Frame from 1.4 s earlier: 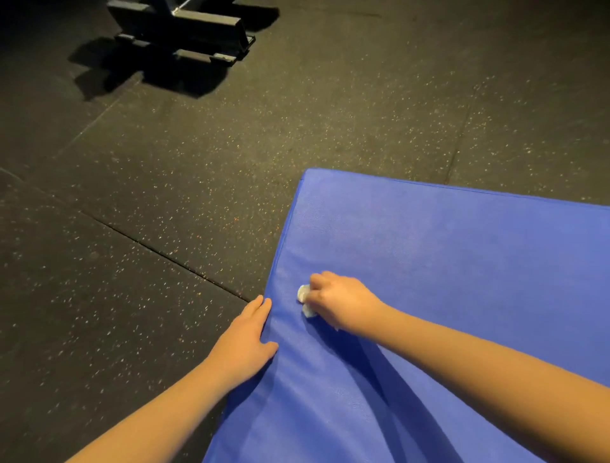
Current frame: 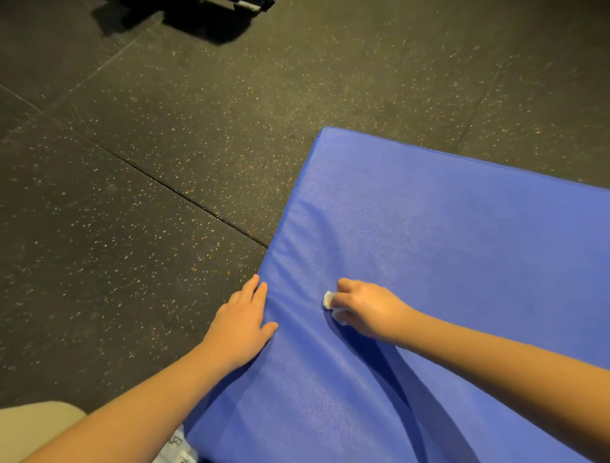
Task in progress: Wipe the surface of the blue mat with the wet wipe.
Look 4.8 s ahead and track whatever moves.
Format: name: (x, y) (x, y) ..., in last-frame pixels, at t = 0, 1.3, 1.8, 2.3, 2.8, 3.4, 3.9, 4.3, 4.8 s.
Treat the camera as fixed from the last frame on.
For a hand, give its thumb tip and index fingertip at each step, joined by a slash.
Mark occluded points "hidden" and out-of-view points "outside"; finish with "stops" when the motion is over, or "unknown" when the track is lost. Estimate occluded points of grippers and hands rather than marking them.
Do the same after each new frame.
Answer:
white wet wipe: (331, 303) (277, 276) (280, 334) (358, 347) (426, 384) (390, 424) (317, 406) (298, 344) (190, 424)
left hand: (278, 318)/(266, 276) (240, 375)/(249, 320) (241, 383)/(233, 366) (293, 398)/(279, 340) (293, 393)/(277, 340) (285, 389)/(275, 343) (244, 385)/(237, 343) (220, 342)/(215, 319) (183, 345)/(204, 349)
right hand: (337, 307)/(327, 301) (286, 280)/(287, 280) (286, 345)/(297, 347) (362, 362)/(367, 367) (428, 385)/(436, 400) (388, 418)/(392, 427) (320, 414)/(324, 418) (296, 339)/(302, 351) (200, 433)/(198, 437)

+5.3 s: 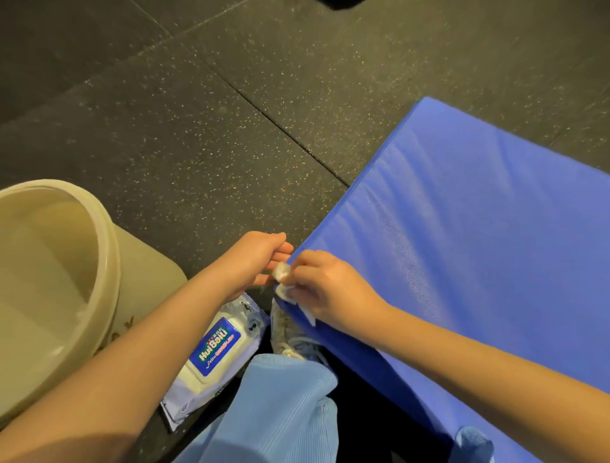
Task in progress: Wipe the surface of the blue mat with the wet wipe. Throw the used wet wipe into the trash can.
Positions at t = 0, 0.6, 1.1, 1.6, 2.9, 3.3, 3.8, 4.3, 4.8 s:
white wet wipe: (286, 284) (358, 265) (358, 268) (389, 205) (508, 20) (547, 35) (563, 27) outside outside
blue gym mat: (477, 272) (477, 272) (475, 274) (463, 263) (524, 231) (524, 239) (532, 242) (534, 241) (529, 246)
left hand: (283, 236)/(295, 252) (312, 248)/(309, 249) (332, 196)/(324, 217) (378, 158)/(365, 184) (492, 123)/(478, 103) (519, 103)/(492, 106) (529, 106)/(508, 102) (526, 132)/(513, 113) (503, 173)/(500, 138)
right hand: (289, 286)/(290, 289) (355, 266)/(359, 270) (360, 270)/(357, 267) (387, 200)/(386, 201) (519, 13)/(509, 23) (567, 21)/(552, 47) (589, 4)/(596, 26) outside/(604, 6) outside

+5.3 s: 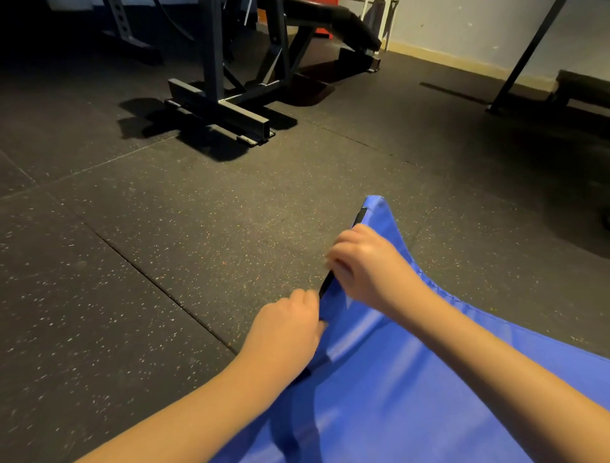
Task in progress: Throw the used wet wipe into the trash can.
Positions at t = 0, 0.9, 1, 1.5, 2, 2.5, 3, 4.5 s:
white wet wipe: (329, 263) (298, 274) (299, 267) (298, 252) hidden hidden hidden (327, 372)
blue gym mat: (400, 377) (362, 388) (362, 384) (342, 368) (357, 361) (349, 369) (359, 353) (485, 459)
left hand: (333, 312)/(317, 297) (278, 341)/(249, 351) (260, 358)/(229, 373) (278, 306)/(248, 321) (246, 334)/(224, 349) (220, 379)/(211, 384) (224, 352)/(233, 345) (301, 335)/(313, 299)
right hand: (338, 262)/(343, 276) (303, 264)/(313, 280) (306, 254)/(314, 270) (304, 246)/(304, 254) (292, 260)/(286, 268) (274, 275)/(271, 286) (258, 289)/(256, 295) (324, 378)/(321, 364)

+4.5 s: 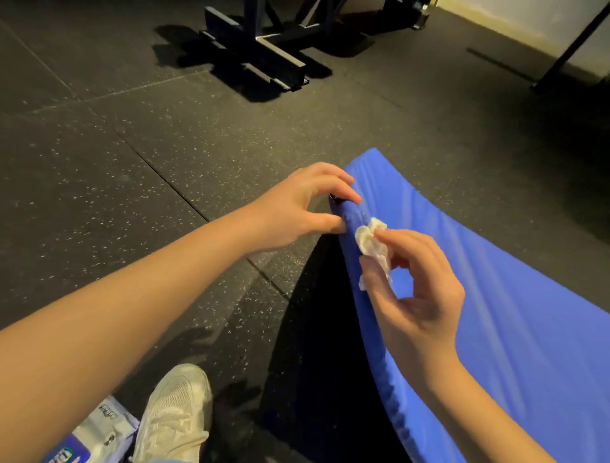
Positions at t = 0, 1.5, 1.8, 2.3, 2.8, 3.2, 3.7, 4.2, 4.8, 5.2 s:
white wet wipe: (373, 246) (367, 308) (363, 341) (407, 298) (393, 347) (404, 346) (421, 372) (416, 376) (402, 371) (396, 372)
blue gym mat: (486, 320) (505, 347) (505, 361) (532, 357) (513, 358) (521, 364) (524, 369) (530, 371) (528, 367) (523, 368)
left hand: (347, 227)/(361, 201) (353, 232)/(349, 220) (348, 229)/(350, 213) (372, 302)/(389, 256) (364, 287)/(357, 286) (364, 297)/(359, 287) (349, 311)/(354, 288) (353, 304)/(361, 286) (348, 298)/(361, 284) (341, 297)/(356, 286)
right hand: (369, 251)/(369, 240) (369, 313)/(365, 315) (346, 358)/(361, 344) (424, 306)/(407, 303) (394, 350)/(395, 360) (405, 350)/(404, 349) (435, 371)/(422, 365) (422, 382)/(418, 364) (412, 367)/(408, 370) (401, 365)/(402, 367)

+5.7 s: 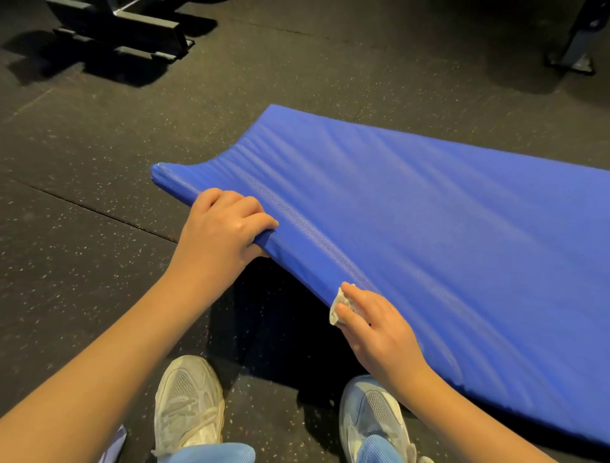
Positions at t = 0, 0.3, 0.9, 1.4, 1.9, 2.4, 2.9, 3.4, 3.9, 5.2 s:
white wet wipe: (339, 305) (341, 286) (324, 267) (264, 254) (270, 275) (285, 293) (315, 303) (338, 314) (345, 320) (406, 315)
blue gym mat: (424, 239) (420, 236) (384, 218) (347, 214) (348, 214) (356, 217) (366, 225) (366, 224) (369, 223) (426, 234)
left hand: (251, 238)/(265, 226) (305, 283)/(304, 265) (269, 253)/(261, 244) (223, 242)/(224, 230) (224, 239)/(227, 234) (217, 249)/(228, 241) (220, 246)/(239, 236) (276, 291)/(276, 278) (272, 291)/(279, 274) (337, 276)/(350, 273)
right hand: (341, 311)/(343, 301) (349, 286)/(346, 288) (337, 268)/(327, 260) (276, 247)/(270, 250) (278, 262)/(273, 263) (293, 279)/(290, 286) (328, 308)/(318, 294) (347, 322)/(341, 308) (358, 315)/(347, 320) (421, 310)/(418, 311)

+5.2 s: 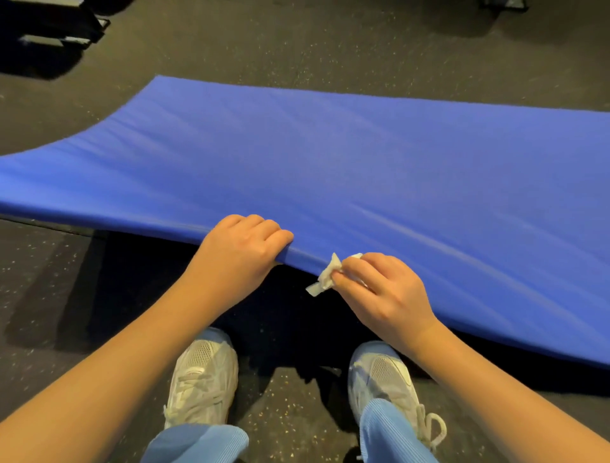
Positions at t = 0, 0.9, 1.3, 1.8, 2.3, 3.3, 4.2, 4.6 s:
white wet wipe: (328, 274) (343, 289) (373, 302) (358, 271) (206, 257) (247, 296) (286, 309) (290, 296)
blue gym mat: (343, 191) (359, 198) (358, 199) (338, 189) (255, 184) (261, 194) (292, 198) (290, 198)
left hand: (260, 247)/(274, 242) (256, 262)/(274, 248) (257, 271)/(277, 259) (276, 271)/(279, 252) (131, 268)/(133, 245) (159, 269)/(173, 251) (163, 275)/(176, 251) (213, 287)/(215, 263)
right hand: (342, 267)/(339, 268) (353, 284)/(343, 289) (375, 310)/(379, 287) (372, 268)/(364, 256) (219, 251)/(217, 248) (263, 290)/(256, 290) (299, 306)/(293, 304) (303, 291)/(298, 293)

